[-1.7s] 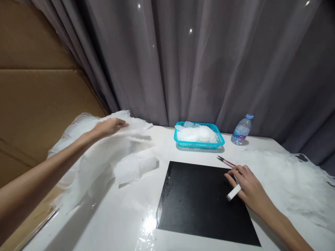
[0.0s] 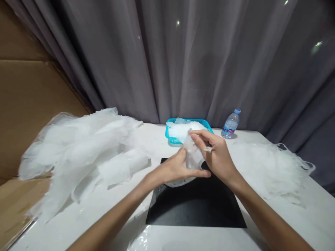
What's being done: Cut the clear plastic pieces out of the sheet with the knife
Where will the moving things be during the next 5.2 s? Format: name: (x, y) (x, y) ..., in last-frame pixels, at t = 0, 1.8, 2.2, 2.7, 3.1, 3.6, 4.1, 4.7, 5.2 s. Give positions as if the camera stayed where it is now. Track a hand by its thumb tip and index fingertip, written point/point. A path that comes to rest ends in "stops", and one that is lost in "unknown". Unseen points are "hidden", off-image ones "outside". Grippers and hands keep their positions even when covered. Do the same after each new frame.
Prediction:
white-handled craft knife: (207, 149) (214, 163) (213, 163) (215, 161) (171, 121) (186, 149) (196, 168) (216, 153) (214, 157)
large translucent sheet of plastic pieces: (188, 157) (190, 189) (189, 189) (191, 187) (170, 162) hidden hidden hidden hidden
translucent two-row strip of plastic pieces: (124, 168) hidden (134, 125) (144, 157) (45, 162) (114, 160) (180, 172) (196, 153) (190, 176)
right hand: (193, 136)/(188, 136) (200, 157)/(209, 164) (200, 158)/(208, 164) (202, 157)/(208, 163) (154, 117)/(155, 124) (147, 126)/(149, 134) (189, 169)/(190, 158) (206, 141)/(211, 148) (206, 157)/(205, 156)

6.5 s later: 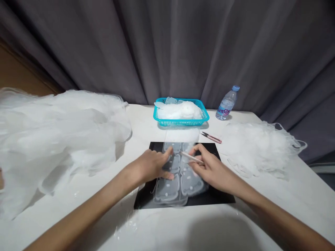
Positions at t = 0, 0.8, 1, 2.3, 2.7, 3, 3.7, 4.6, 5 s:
white-handled craft knife: (192, 158) (198, 151) (190, 155) (189, 158) (190, 157) (190, 159) (191, 164) stops
translucent two-row strip of plastic pieces: (180, 173) (188, 182) stops
left hand: (174, 179)/(171, 156) (174, 166)/(173, 153) (173, 167)/(172, 154) (173, 168)/(172, 151) (173, 168)/(172, 151) (174, 168)/(172, 150) (174, 167)/(172, 151) (174, 168)/(173, 151) (174, 164)/(166, 148)
right hand: (192, 165)/(191, 159) (183, 152)/(183, 158) (177, 159)/(176, 158) (177, 161)/(175, 161) (179, 160)/(176, 162) (178, 160)/(175, 162) (179, 161)/(177, 164) (181, 162)/(177, 163) (180, 161)/(176, 160)

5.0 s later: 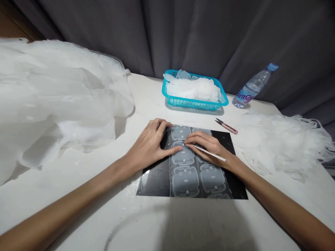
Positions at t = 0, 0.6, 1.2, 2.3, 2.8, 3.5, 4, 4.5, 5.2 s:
white-handled craft knife: (206, 151) (213, 147) (208, 152) (211, 144) (208, 147) (206, 150) (208, 148) (211, 149) (225, 139)
translucent two-row strip of plastic pieces: (197, 170) (197, 168) (197, 169) (197, 168) (197, 169) (196, 167) (195, 167) (194, 167) (185, 165)
left hand: (182, 149)/(173, 131) (186, 142)/(178, 132) (185, 143)/(180, 135) (181, 141)/(176, 138) (179, 136)/(177, 140) (179, 134)/(176, 139) (185, 143)/(180, 136) (185, 142)/(181, 135) (177, 133)/(175, 135)
right hand: (191, 147)/(185, 145) (193, 143)/(191, 142) (191, 147)/(185, 146) (189, 144)/(188, 144) (189, 145)/(186, 145) (189, 144)/(184, 144) (191, 143)/(187, 141) (193, 144)/(189, 141) (203, 137)/(202, 136)

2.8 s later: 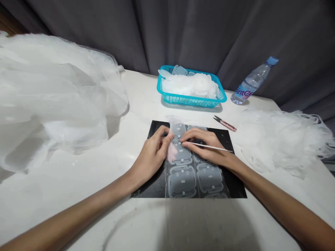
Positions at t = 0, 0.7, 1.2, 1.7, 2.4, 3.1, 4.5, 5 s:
white-handled craft knife: (206, 146) (203, 149) (205, 147) (208, 149) (223, 138) (230, 152) (236, 156) (224, 159)
translucent two-row strip of plastic pieces: (194, 169) (194, 168) (192, 167) (191, 168) (183, 166) (191, 170) (195, 167) (194, 167)
left hand: (175, 135)/(173, 140) (175, 134)/(173, 138) (181, 142)/(176, 135) (181, 142)/(177, 134) (173, 132)/(171, 134) (201, 140)/(194, 139) (202, 140)/(197, 134) (200, 139)/(193, 139)
right hand: (185, 144)/(182, 144) (186, 144)/(181, 143) (188, 142)/(184, 141) (189, 143)/(185, 140) (200, 136)/(199, 135) (209, 142)/(208, 143) (214, 146)/(210, 145) (207, 146)/(202, 146)

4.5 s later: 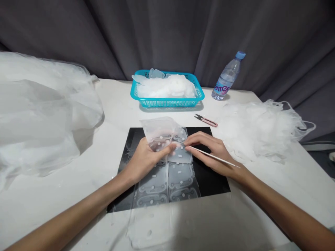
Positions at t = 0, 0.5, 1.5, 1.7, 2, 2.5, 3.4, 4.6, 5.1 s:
white-handled craft knife: (211, 156) (202, 161) (221, 143) (220, 146) (215, 146) (214, 148) (213, 148) (218, 133) (254, 138)
translucent two-row strip of plastic pieces: (167, 174) (168, 175) (177, 171) (181, 170) (181, 170) (181, 170) (181, 170) (182, 169) (184, 168)
left hand: (178, 144)/(175, 138) (177, 143)/(173, 144) (198, 166)/(194, 147) (191, 153)/(188, 136) (190, 154)/(188, 134) (194, 155)/(189, 134) (195, 154)/(188, 132) (195, 154)/(179, 118) (192, 130)/(191, 133)
right hand: (190, 149)/(186, 149) (184, 150)/(180, 150) (202, 139)/(201, 140) (200, 144)/(199, 145) (196, 144)/(194, 145) (196, 146)/(192, 146) (198, 145)/(193, 145) (201, 124)/(194, 124) (222, 122)/(209, 137)

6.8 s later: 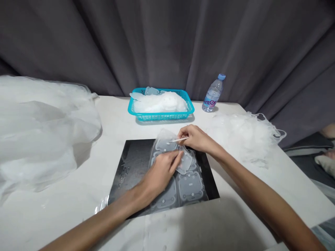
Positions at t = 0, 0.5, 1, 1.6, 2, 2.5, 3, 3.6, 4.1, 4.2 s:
white-handled craft knife: (179, 140) (187, 142) (197, 147) (196, 150) (181, 142) (201, 154) (202, 154) (190, 136) (191, 142) (191, 142)
left hand: (184, 153)/(180, 167) (183, 159)/(181, 164) (183, 162)/(181, 166) (184, 160)/(184, 157) (184, 164)/(184, 169) (184, 164)/(185, 165) (183, 162)/(185, 160) (180, 157)/(180, 152) (182, 155)/(183, 153) (181, 154)/(184, 153)
right hand: (180, 143)/(180, 144) (177, 149)/(183, 146) (186, 153)/(187, 151) (182, 152)/(187, 152) (182, 143)/(182, 143) (191, 159)/(187, 153) (190, 160)/(188, 158) (190, 147)/(197, 149) (190, 130)/(191, 130) (191, 127)/(191, 129)

